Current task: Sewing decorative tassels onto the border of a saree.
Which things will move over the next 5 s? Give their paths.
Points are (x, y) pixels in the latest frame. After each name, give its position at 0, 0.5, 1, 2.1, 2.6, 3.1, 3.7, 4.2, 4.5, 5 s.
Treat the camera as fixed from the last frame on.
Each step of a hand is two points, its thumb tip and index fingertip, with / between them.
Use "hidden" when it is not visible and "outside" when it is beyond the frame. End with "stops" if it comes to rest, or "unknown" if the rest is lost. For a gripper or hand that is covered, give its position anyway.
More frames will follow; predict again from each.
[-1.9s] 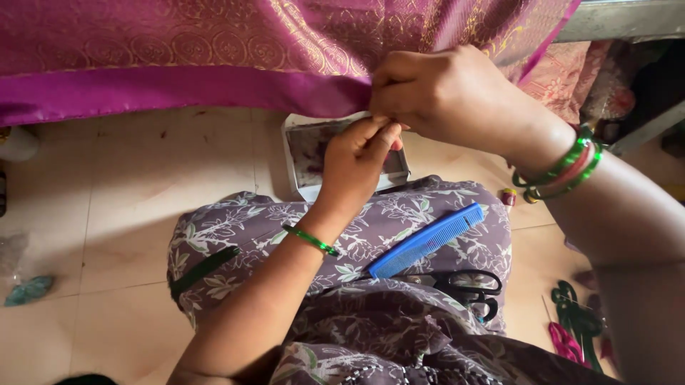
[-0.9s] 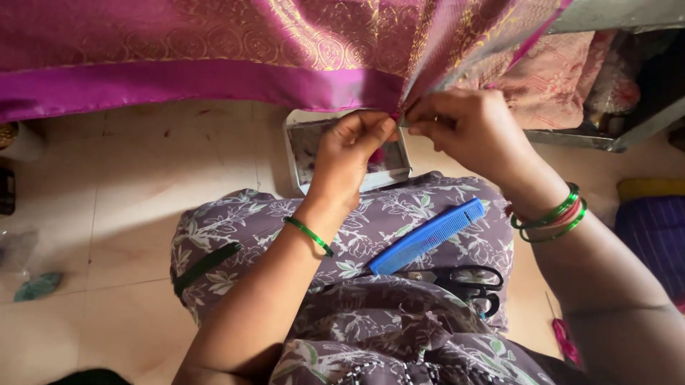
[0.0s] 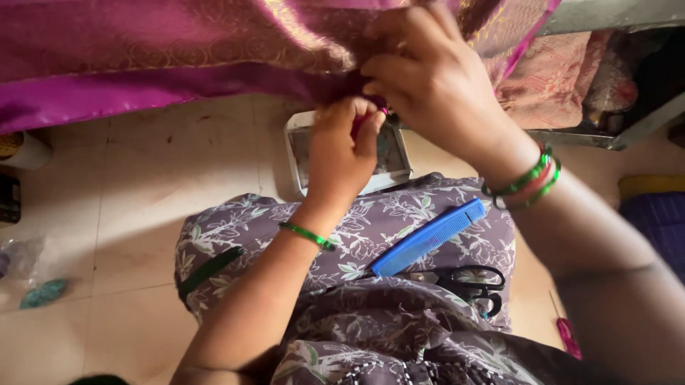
pink silk thread bundle: (362, 122) (393, 124) (392, 151) (392, 124) (390, 124) (389, 158) (399, 158) (398, 132) (402, 130) (401, 151)
left hand: (379, 114)/(377, 114) (391, 130)/(389, 123) (371, 114)/(363, 130) (399, 134)/(397, 130) (397, 139)/(393, 134) (385, 133)/(384, 129) (397, 142)/(395, 141) (408, 154)/(407, 146) (412, 155)/(403, 142) (396, 134)/(387, 126)
right hand: (381, 89)/(382, 85) (406, 122)/(404, 121) (402, 123)/(398, 123) (409, 130)/(416, 125) (440, 102)/(432, 99) (398, 138)/(389, 122) (419, 122)/(417, 119) (435, 116)/(439, 115) (418, 141)/(416, 134) (426, 132)/(428, 131)

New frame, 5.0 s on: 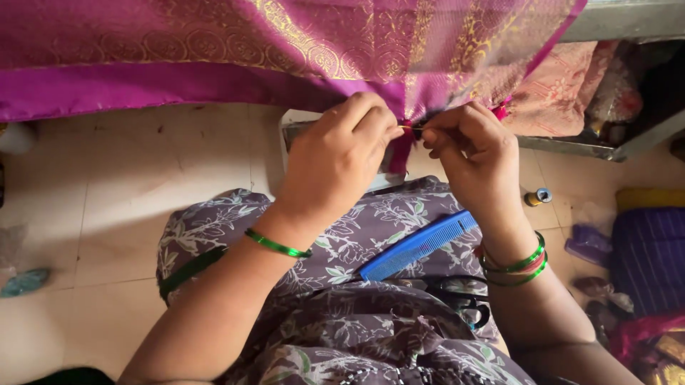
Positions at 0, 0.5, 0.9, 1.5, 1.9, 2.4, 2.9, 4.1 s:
pink and gold silk saree: (305, 49) (305, 49) (297, 49) (295, 54) (297, 64) (286, 41) (283, 37) (279, 50)
pink silk thread bundle: (401, 150) (398, 153) (393, 148) (386, 143) (393, 134) (401, 113) (398, 136) (330, 84)
left hand: (397, 132)/(388, 123) (388, 116)/(376, 117) (404, 126)/(405, 122) (391, 114)/(388, 116) (387, 112)/(383, 112) (406, 119)/(401, 116) (384, 92)/(377, 97) (372, 224)/(343, 226)
right hand: (427, 131)/(430, 130) (428, 137)/(414, 132) (418, 145)/(419, 136) (406, 115)/(424, 69) (406, 117)/(391, 98) (415, 135)/(417, 110) (435, 110)/(445, 111) (402, 206)/(404, 198)

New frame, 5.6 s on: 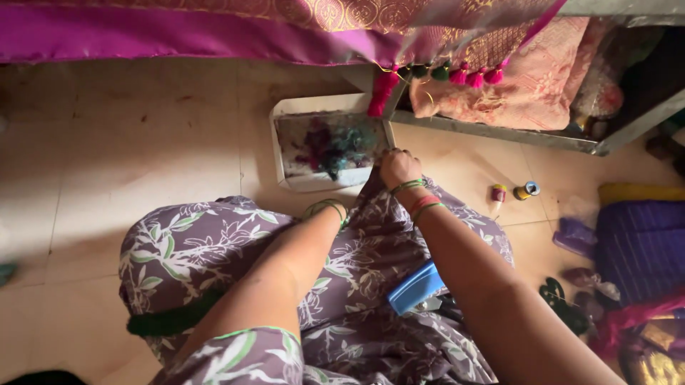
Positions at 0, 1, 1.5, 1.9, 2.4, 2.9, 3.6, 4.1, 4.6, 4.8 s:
pink and gold silk saree: (300, 27) (300, 27) (300, 27) (300, 27) (300, 27) (300, 27) outside (265, 7) (292, 28) (301, 8)
pink silk thread bundle: (382, 92) (382, 92) (382, 92) (382, 92) (382, 92) (382, 92) (365, 90) (343, 102) (346, 103) (351, 99)
white tray of thread scraps: (332, 142) (332, 142) (332, 142) (332, 142) (332, 142) (332, 142) (332, 142) (318, 139) (328, 156) (320, 166)
left hand: (367, 207)/(359, 204) (299, 217)/(297, 214) (303, 241)/(295, 237) (321, 203)/(313, 195) (331, 195)/(340, 180) (314, 67)/(317, 71) (363, 106)/(360, 97) (301, 182)/(308, 167) (332, 176)/(333, 174) (335, 180)/(334, 174)
right hand: (384, 160)/(387, 159) (357, 185)/(363, 183) (370, 166)/(384, 171) (375, 176)/(387, 183) (373, 168)/(377, 164) (392, 106)/(395, 97) (389, 89)/(389, 77) (365, 100)/(366, 91) (367, 105)/(369, 98) (374, 103)/(374, 94)

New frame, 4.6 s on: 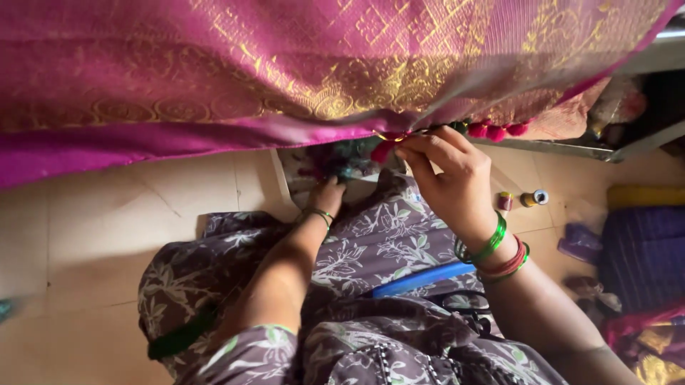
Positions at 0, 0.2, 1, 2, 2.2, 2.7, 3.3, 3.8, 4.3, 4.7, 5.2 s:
pink and gold silk saree: (321, 73) (339, 36) (309, 29) (271, 47) (264, 51) (275, 62) (252, 75) (255, 26) (250, 24) (249, 29) (259, 30)
pink silk thread bundle: (383, 150) (387, 141) (394, 149) (391, 146) (386, 152) (385, 142) (376, 138) (388, 139) (378, 138) (372, 134) (375, 148)
black-handled scissors: (455, 303) (455, 303) (455, 303) (455, 303) (455, 303) (483, 296) (501, 293) (494, 218) (489, 207) (511, 171) (473, 147)
white tray of thread scraps: (337, 171) (328, 181) (321, 177) stops
left hand: (341, 190)/(342, 187) (344, 193)/(342, 187) (389, 135)/(396, 114) (390, 158)/(389, 152) (388, 158)/(388, 155) (386, 156)/(380, 153) (384, 141)/(370, 145) (373, 135)/(365, 144) (359, 128)/(359, 134) (381, 112)/(369, 124) (375, 132)/(383, 130)
right hand: (404, 149)/(406, 142) (409, 144)/(408, 136) (422, 141)/(419, 133) (397, 169)/(399, 167) (398, 196)/(395, 192) (448, 295)/(428, 273) (520, 314)/(503, 291) (521, 264)/(512, 245) (496, 239)/(499, 228) (528, 222)/(539, 195) (493, 197)/(511, 157)

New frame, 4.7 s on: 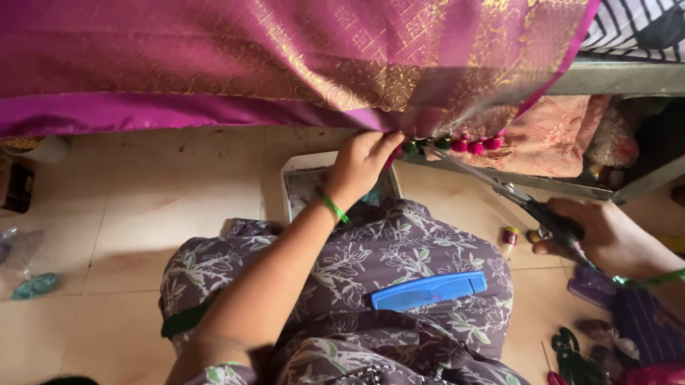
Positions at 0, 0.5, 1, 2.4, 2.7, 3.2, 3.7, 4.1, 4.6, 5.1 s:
pink and gold silk saree: (305, 62) (313, 63) (308, 68) (335, 69) (335, 69) (335, 69) (335, 69) (335, 69) (329, 77) (326, 79)
pink silk thread bundle: (393, 156) (394, 167) (394, 173) (347, 199) (381, 200) (396, 204) (411, 206) (424, 207) (420, 224) (411, 202)
black-handled scissors: (514, 197) (478, 169) (455, 164) (427, 296) stops
left hand: (402, 140)/(391, 150) (395, 155)/(403, 155) (394, 159)/(403, 162) (335, 191)/(336, 182) (373, 236)/(373, 202) (362, 225)/(359, 228) (404, 232)/(399, 221) (380, 216)/(368, 216) (410, 137)/(416, 148) (419, 147)/(419, 148)
right hand: (533, 251)/(544, 226) (498, 221)/(517, 188) (478, 220)/(490, 179) (383, 217)/(378, 211) (386, 212)/(385, 209) (413, 198)/(419, 192) (397, 209)/(402, 203) (452, 182)/(455, 184) (425, 205)/(424, 203) (434, 185)/(429, 179)

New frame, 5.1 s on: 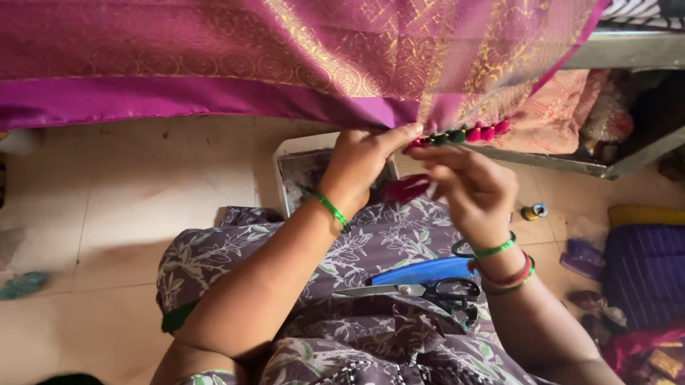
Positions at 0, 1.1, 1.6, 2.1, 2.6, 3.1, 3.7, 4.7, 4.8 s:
pink silk thread bundle: (407, 189) (405, 210) (391, 174) (397, 169) (391, 177) (395, 171) hidden (398, 188) (393, 178)
left hand: (414, 129)/(413, 131) (391, 119)/(375, 150) (395, 143)/(398, 145) (393, 149)/(398, 150) (395, 147)/(397, 153) (395, 148)/(401, 153) (397, 151)/(408, 156) (393, 128)/(397, 134) (394, 135)/(399, 145)
right hand: (431, 170)/(425, 164) (410, 188)/(408, 188) (411, 155)/(405, 156) (412, 156)/(409, 154) (409, 160)/(407, 158) (411, 156)/(408, 156) (411, 154)/(409, 154) (401, 164)/(399, 161) (404, 156)/(402, 154)

